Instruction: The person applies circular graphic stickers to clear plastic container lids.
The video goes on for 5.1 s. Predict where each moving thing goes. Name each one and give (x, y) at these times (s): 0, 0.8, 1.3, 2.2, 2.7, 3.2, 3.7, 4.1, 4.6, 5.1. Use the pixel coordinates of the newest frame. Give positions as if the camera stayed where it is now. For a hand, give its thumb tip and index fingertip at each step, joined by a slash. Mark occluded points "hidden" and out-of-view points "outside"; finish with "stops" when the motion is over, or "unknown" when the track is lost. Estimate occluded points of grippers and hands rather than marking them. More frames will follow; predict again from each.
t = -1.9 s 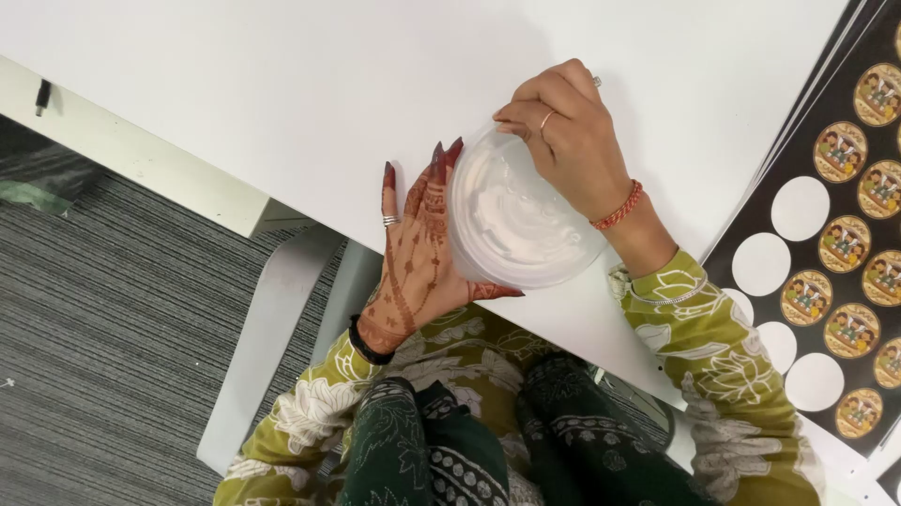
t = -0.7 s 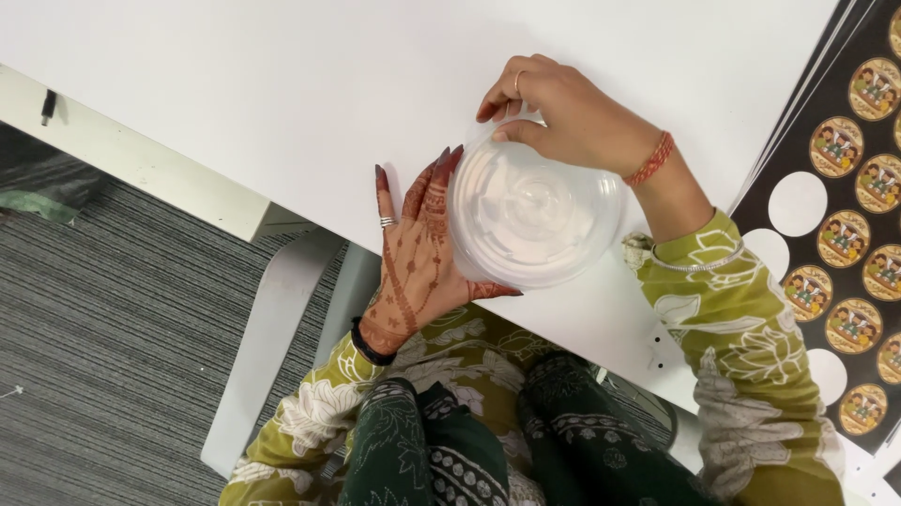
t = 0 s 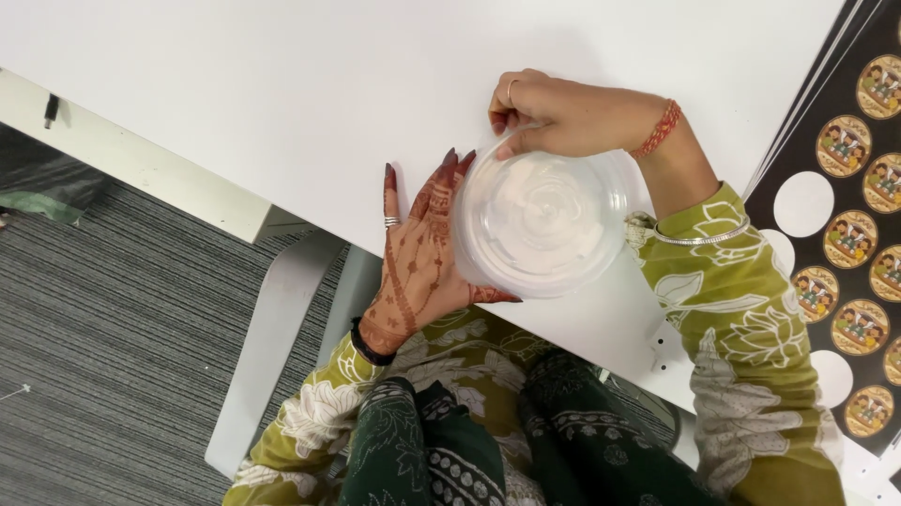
stack of clear plastic lids: (541, 212) (544, 217) (543, 220) (552, 227) (551, 232) (552, 229) (555, 232) (551, 232) (554, 230) (562, 228)
clear round plastic lid: (543, 209) (545, 215) (544, 218) (552, 224) (551, 229) (552, 226) (556, 229) (552, 229) (554, 228) (563, 224)
left hand: (526, 297)/(478, 171) (527, 301)/(476, 170) (526, 304)/(470, 171) (535, 308)/(490, 174) (534, 313)/(488, 174) (535, 306)/(490, 179) (534, 314)/(491, 177) (536, 317)/(492, 179) (540, 314)/(489, 177) (543, 305)/(499, 183)
right hand: (501, 157)/(505, 135) (491, 181)/(510, 147) (487, 179)/(502, 142) (473, 128)/(491, 129) (487, 124)/(510, 135) (487, 108)/(518, 137) (508, 106)/(530, 133) (502, 109)/(525, 142) (506, 109)/(524, 135) (531, 133)/(549, 137)

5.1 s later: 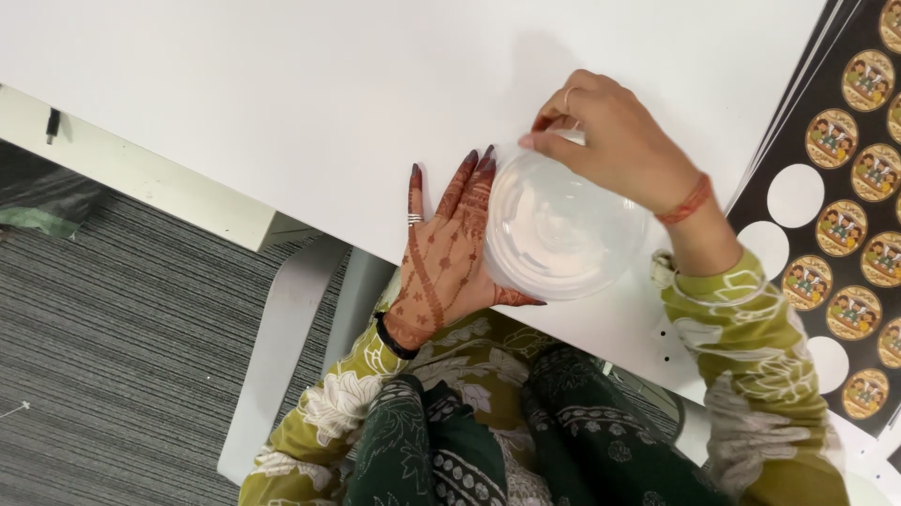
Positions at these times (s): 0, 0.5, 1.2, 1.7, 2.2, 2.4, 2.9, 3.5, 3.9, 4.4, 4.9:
stack of clear plastic lids: (566, 219) (568, 222) (566, 225) (566, 223) (565, 222) (565, 221) (565, 220) (563, 219) (564, 222) (567, 222) (573, 237)
clear round plastic lid: (567, 215) (567, 220) (565, 223) (562, 219) (561, 221) (562, 218) (561, 217) (560, 215) (562, 218) (563, 219) (575, 233)
left hand: (548, 298)/(501, 174) (552, 301)/(506, 178) (554, 299)/(508, 189) (558, 298)/(504, 174) (554, 297)/(507, 177) (555, 294)/(503, 171) (555, 296)/(503, 170) (553, 295)/(500, 176) (551, 299)/(506, 172) (549, 303)/(509, 174) (549, 221)/(541, 146)
right hand: (533, 122)/(551, 126) (570, 181)/(578, 131) (585, 195)/(582, 137) (585, 198)/(595, 141) (599, 203)/(607, 148) (602, 209)/(615, 161) (600, 209)/(618, 160) (599, 203)/(618, 165) (600, 204)/(624, 174) (605, 203)/(622, 175) (584, 204)/(589, 156)

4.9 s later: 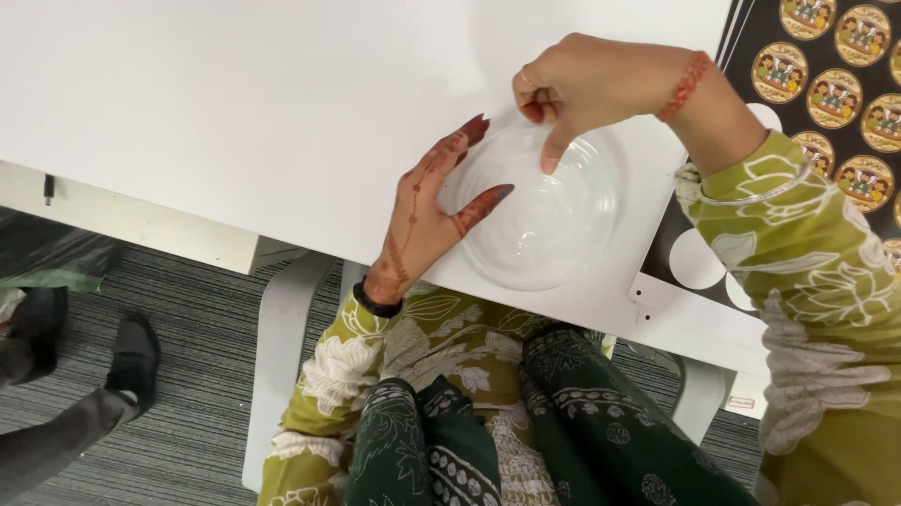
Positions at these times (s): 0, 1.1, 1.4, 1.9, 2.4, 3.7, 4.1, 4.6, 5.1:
stack of clear plastic lids: (538, 205) (526, 197) (512, 183) (509, 170) (510, 168) (490, 167) (433, 139) (290, 58) (241, 64)
clear round plastic lid: (539, 201) (529, 197) (515, 184) (510, 170) (520, 161) (612, 127) (583, 146) (584, 162) (587, 186)
left hand: (508, 193)/(483, 118) (494, 174)/(478, 132) (476, 162)/(456, 120) (444, 152)/(432, 129) (430, 157)/(436, 124) (421, 149)/(425, 113) (495, 198)/(474, 148) (339, 117)/(316, 99) (496, 197)/(512, 193)
right hand: (547, 169)/(546, 118) (556, 157)/(545, 109) (599, 182)/(603, 156) (584, 149)/(584, 110) (575, 107)/(573, 94) (644, 79)/(635, 61) (633, 93)/(630, 80) (628, 100)/(625, 91) (612, 108)/(605, 92)

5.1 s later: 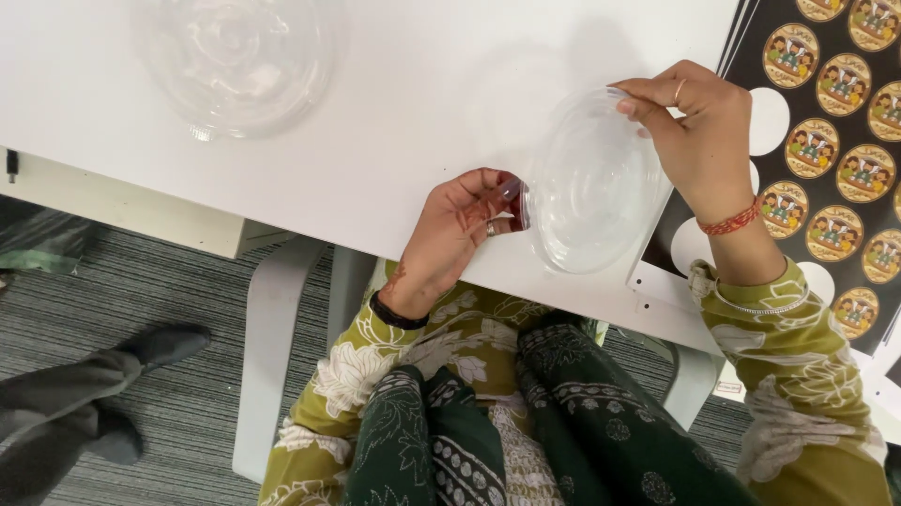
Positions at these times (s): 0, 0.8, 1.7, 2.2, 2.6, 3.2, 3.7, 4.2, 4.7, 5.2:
clear round plastic lid: (595, 180) (589, 202) (571, 243) (575, 249) (578, 247) (577, 245) (585, 239) (581, 236) (544, 268) (553, 257)
left hand: (502, 190)/(517, 186) (509, 182)/(522, 183) (500, 185)/(515, 189) (501, 197)/(519, 202) (506, 200)/(521, 203) (505, 198)/(518, 204) (512, 209)/(541, 189) (502, 201)/(529, 180) (501, 213)/(519, 213) (498, 210)/(516, 209)
right hand: (623, 99)/(617, 82) (587, 118)/(574, 112) (567, 176)/(524, 167) (540, 204)/(529, 189) (548, 204)/(544, 187) (545, 205)/(546, 184) (545, 200)/(529, 186) (542, 195)/(529, 181) (559, 219)/(545, 180) (557, 212)/(551, 185)

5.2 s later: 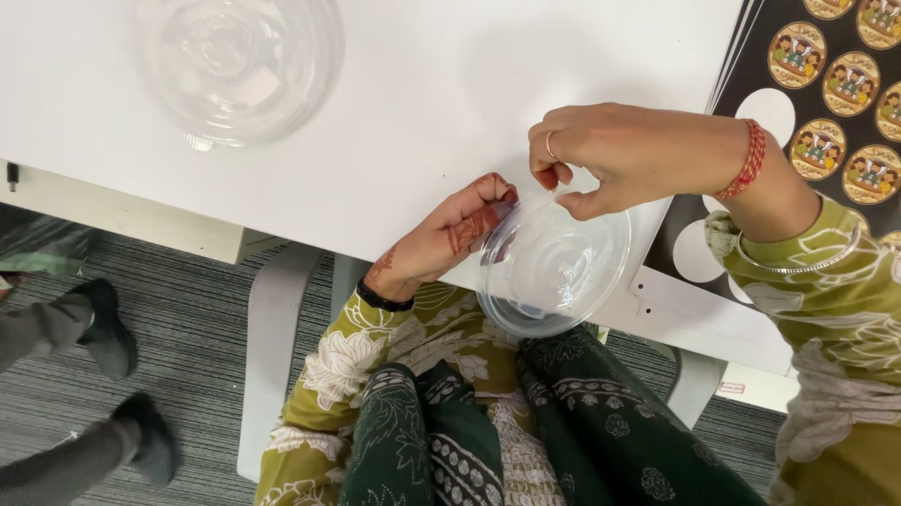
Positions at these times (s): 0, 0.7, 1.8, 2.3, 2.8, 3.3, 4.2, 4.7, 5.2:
clear round plastic lid: (555, 257) (565, 266) (551, 259) (573, 244) (574, 235) (578, 244) stops
left hand: (499, 210)/(517, 208) (520, 222)/(557, 200) (503, 214)/(531, 208) (506, 222)/(522, 213) (528, 198)/(552, 165) (528, 212)/(559, 184) (518, 240)/(541, 220) (524, 227)/(551, 193) (517, 217)/(544, 188)
right hand: (559, 212)/(553, 185) (566, 225)/(555, 200) (570, 237)/(547, 191) (570, 204)/(566, 174) (557, 193)/(561, 166) (563, 212)/(561, 186) (549, 215)/(534, 196) (555, 216)/(547, 180) (590, 235)/(569, 175)

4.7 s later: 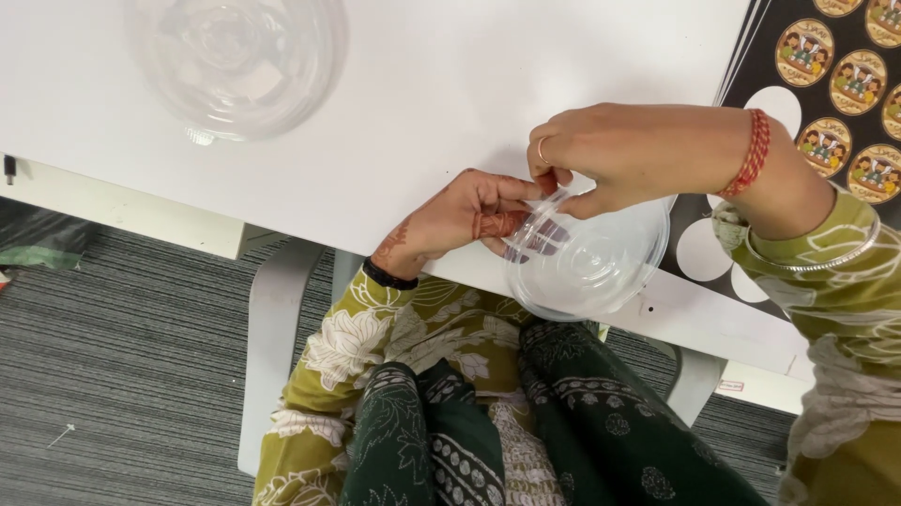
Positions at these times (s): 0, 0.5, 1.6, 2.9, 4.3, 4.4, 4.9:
clear round plastic lid: (587, 246) (582, 247) (582, 230) (573, 213) (567, 204) (567, 200) (573, 198)
left hand: (525, 226)/(552, 193) (518, 217)/(545, 188) (516, 216)/(538, 164) (490, 204)/(522, 169) (491, 189)/(518, 171) (493, 192)/(516, 169) (501, 175)/(537, 169)
right hand: (557, 216)/(548, 179) (592, 235)/(570, 174) (589, 207)/(585, 146) (611, 204)/(594, 128) (605, 183)/(596, 120) (607, 183)/(601, 115) (604, 170)/(609, 110)

